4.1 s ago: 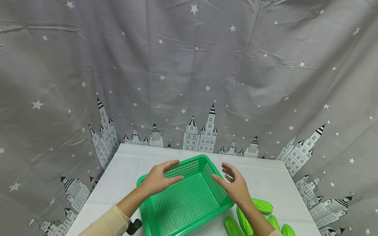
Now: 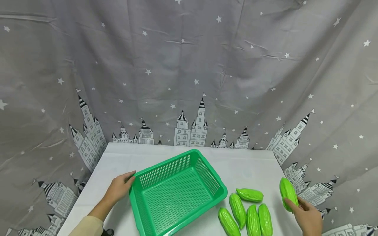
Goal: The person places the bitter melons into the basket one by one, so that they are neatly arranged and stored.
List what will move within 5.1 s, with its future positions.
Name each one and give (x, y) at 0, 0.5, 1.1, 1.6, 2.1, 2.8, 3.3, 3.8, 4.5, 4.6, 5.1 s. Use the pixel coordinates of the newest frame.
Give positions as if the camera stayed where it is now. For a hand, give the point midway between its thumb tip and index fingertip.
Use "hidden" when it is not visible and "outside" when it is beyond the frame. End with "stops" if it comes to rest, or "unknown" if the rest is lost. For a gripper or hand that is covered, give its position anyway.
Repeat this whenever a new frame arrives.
green bitter melon: (289, 195) (274, 176) (248, 156) (226, 151) (199, 153) (169, 171) (160, 182) (152, 185) (154, 189) stops
right hand: (283, 196) (268, 178) (243, 159) (222, 154) (195, 156) (167, 173) (157, 183) (150, 184) (152, 190) stops

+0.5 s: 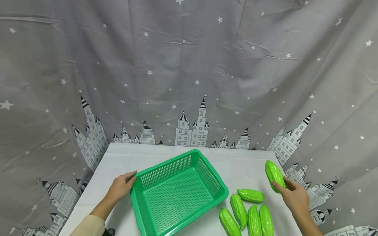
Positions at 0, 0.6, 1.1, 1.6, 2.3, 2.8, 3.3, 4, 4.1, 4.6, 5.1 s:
green bitter melon: (275, 176) (249, 157) (227, 152) (200, 153) (170, 172) (161, 182) (153, 185) (155, 189) stops
right hand: (270, 179) (244, 159) (223, 155) (196, 156) (168, 173) (158, 183) (151, 184) (153, 189) (153, 190) (153, 189) (156, 158)

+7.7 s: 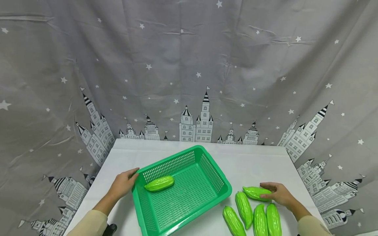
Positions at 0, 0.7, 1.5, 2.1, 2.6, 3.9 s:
green bitter melon: (258, 193) (260, 183) (254, 170) (231, 161) (197, 164) (157, 192)
right hand: (252, 190) (254, 182) (248, 168) (227, 160) (193, 163) (153, 190)

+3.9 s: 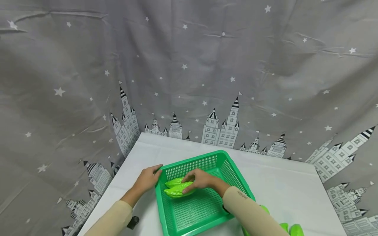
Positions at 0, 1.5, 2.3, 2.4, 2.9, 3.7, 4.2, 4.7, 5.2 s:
right hand: (175, 187) (178, 195) (183, 155) (187, 153) (214, 151) (251, 168) (273, 186) (290, 207) (293, 224)

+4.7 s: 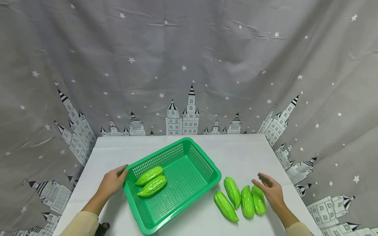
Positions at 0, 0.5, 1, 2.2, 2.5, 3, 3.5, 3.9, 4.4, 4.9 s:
green bitter melon: (259, 200) (259, 200) (259, 201) (257, 194) (259, 187) (257, 167) (250, 153) (239, 144) (209, 140) (175, 148)
right hand: (249, 176) (253, 189) (252, 195) (251, 191) (252, 184) (251, 164) (243, 151) (232, 143) (203, 140) (172, 151)

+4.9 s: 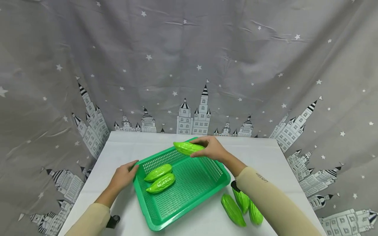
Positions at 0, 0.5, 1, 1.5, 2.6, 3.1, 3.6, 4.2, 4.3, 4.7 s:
green bitter melon: (189, 149) (164, 169) (156, 185) (160, 191) (164, 197) (167, 195) stops
right hand: (183, 150) (159, 170) (152, 186) (155, 191) (162, 198) (151, 167) (157, 158) (192, 150) (203, 151) (224, 160)

